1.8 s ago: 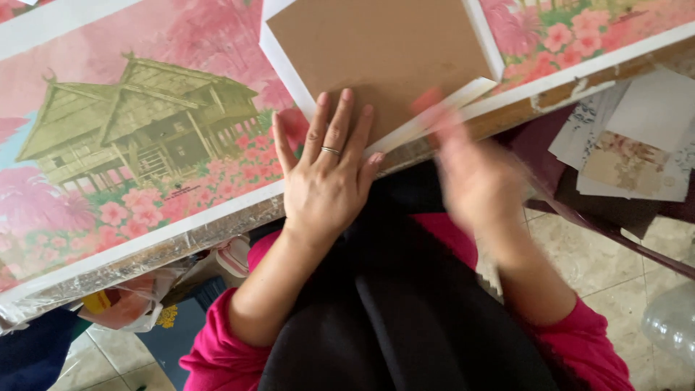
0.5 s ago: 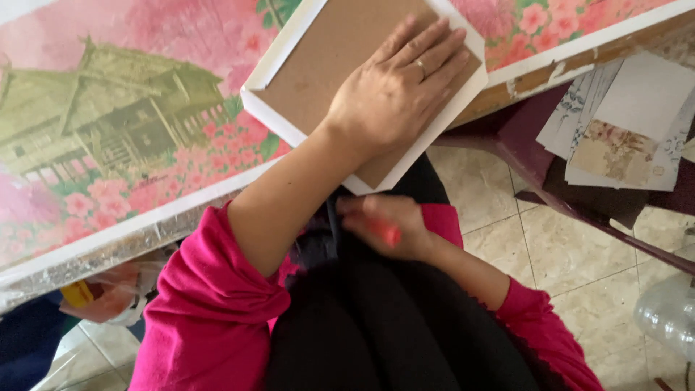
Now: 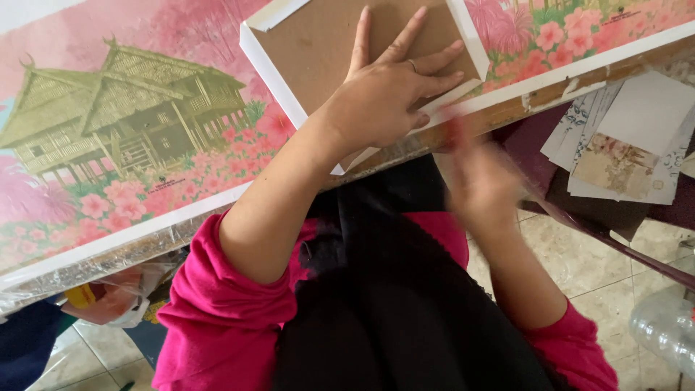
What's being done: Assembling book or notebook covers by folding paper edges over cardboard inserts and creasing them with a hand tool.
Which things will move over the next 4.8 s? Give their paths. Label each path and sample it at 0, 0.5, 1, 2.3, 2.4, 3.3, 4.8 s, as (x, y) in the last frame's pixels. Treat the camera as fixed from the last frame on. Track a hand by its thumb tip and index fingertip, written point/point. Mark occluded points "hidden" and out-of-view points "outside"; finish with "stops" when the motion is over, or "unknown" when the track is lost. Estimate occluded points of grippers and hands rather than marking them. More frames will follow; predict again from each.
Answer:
red creasing tool: (453, 133) (489, 84) (357, 157) (538, 135) (501, 144) (556, 145) (542, 69)
cream paper-wrapped cardboard cover: (364, 65) (363, 64) (361, 65) (378, 136) (398, 141) (441, 50) outside
left hand: (421, 112)/(464, 75) (377, 165)/(412, 76) (354, 157)/(373, 64) (277, 152)/(275, 136) (295, 154)/(293, 136) (388, 224)/(398, 217) outside
right hand: (475, 148)/(491, 104) (481, 122)/(487, 86) (386, 172)/(377, 134) (498, 151)/(493, 138) (477, 162)/(480, 159) (494, 138)/(495, 151) (508, 70)/(502, 63)

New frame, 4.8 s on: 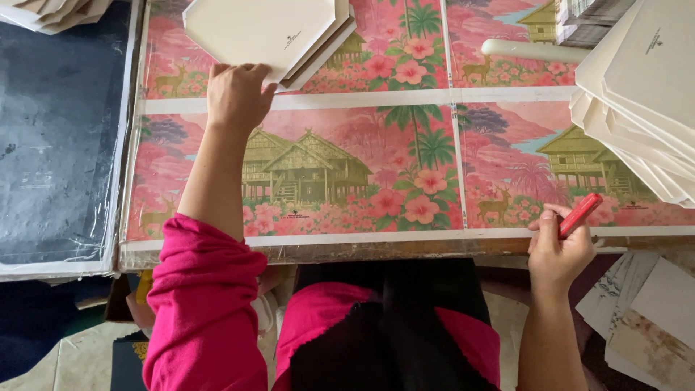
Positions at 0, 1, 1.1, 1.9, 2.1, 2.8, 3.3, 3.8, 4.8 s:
red creasing tool: (576, 217) (565, 222) (565, 223) (579, 255) (586, 262) (591, 277) (508, 271) (436, 325) (518, 236)
cream paper-wrapped cardboard cover: hidden hidden hidden (389, 175) (409, 209) (452, 155) (459, 213) (458, 207) (458, 176)
cream paper-wrapped cardboard cover: (261, 30) (250, 134) (239, 125) (239, 131) stops
left hand: (274, 86)/(269, 71) (288, 191)/(281, 176) (259, 178)/(258, 183) (399, 200)/(400, 184) (439, 255)/(449, 232) (482, 197)/(481, 192) (521, 254)/(545, 223) (518, 219)/(533, 209) (462, 225)/(458, 211)
right hand: (551, 212)/(547, 207) (546, 215)/(542, 209) (545, 216)/(540, 210) (571, 258)/(557, 242) (570, 270)/(558, 258) (568, 282)/(565, 268) (490, 276)/(493, 264) (423, 297)/(420, 283) (522, 267)/(525, 244)

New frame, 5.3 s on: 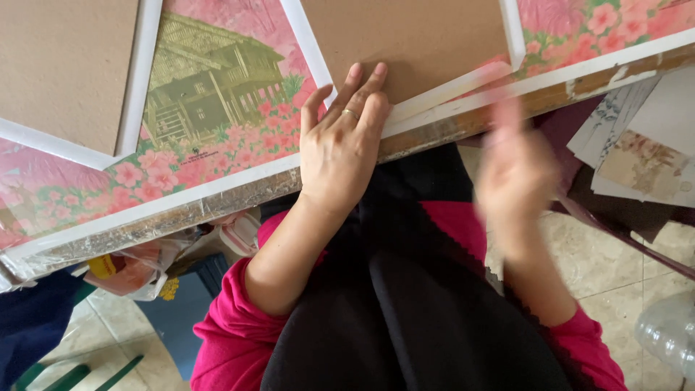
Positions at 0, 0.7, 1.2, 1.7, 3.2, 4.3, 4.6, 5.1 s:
red creasing tool: (497, 92) (535, 71) (482, 157) (421, 226) (405, 143) outside outside (575, 90)
cream paper-wrapped cardboard cover: (404, 38) (400, 38) (394, 59) (430, 83) (412, 41) (429, 60) (438, 46) (455, 53)
left hand: (382, 100)/(380, 102) (461, 124)/(459, 72) (438, 50)/outside (516, 93)/(546, 62) (392, 142)/(433, 44) (402, 104)/(419, 55) (371, 141)/(376, 118) (338, 87)/(349, 74)
right hand: (479, 146)/(488, 115) (534, 115)/(531, 102) (470, 167)/(470, 166) (394, 212)/(400, 200) (431, 165)/(434, 124) outside (635, 21)/outside (519, 103)/(530, 96)

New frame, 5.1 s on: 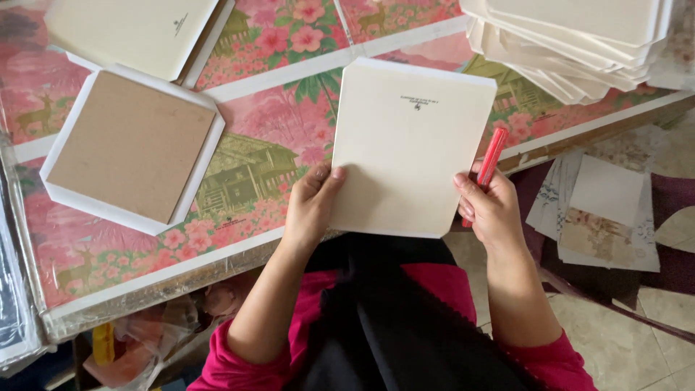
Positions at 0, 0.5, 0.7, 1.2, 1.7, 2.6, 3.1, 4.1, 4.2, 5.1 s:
red creasing tool: (489, 165) (520, 182) (438, 192) (611, 44) (527, 147) (505, 197) (518, 201) (453, 183) (454, 179) (479, 160)
cream paper-wrapped cardboard cover: (410, 149) (372, 122) (372, 135) (576, 5) (503, 12) hidden hidden hidden hidden hidden
cream paper-wrapped cardboard cover: (131, 150) (131, 150) (131, 150) (131, 150) (303, 169) (419, 178) (413, 183) (388, 148) stops
left hand: (335, 171)/(342, 164) (331, 160)/(334, 160) (376, 182)/(375, 185) (356, 227)/(363, 216) (338, 244)/(315, 215) (412, 219)/(405, 221) (468, 204)/(486, 185) (426, 183)/(450, 158) (420, 190)/(428, 156) (384, 195)/(378, 166)
right hand: (457, 176)/(463, 171) (468, 173)/(459, 190) (417, 199)/(411, 194) (588, 47)/(565, 54) (496, 148)/(491, 149) (473, 216)/(477, 207) (466, 206)/(507, 186) (465, 201)/(466, 173) (460, 203)/(461, 178) (478, 181)/(482, 158)

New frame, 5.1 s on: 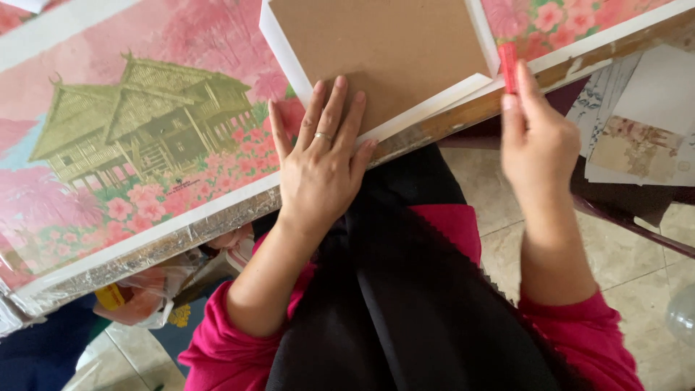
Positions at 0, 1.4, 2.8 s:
red creasing tool: (508, 70) (410, 203) (470, 89)
cream paper-wrapped cardboard cover: (380, 56) (394, 88) (354, 69)
left hand: (371, 135)/(361, 93) (475, 98)/(490, 62) (353, 137)/(351, 110)
right hand: (503, 102)/(513, 68) (386, 204)/(398, 196) (460, 129)/(463, 95)

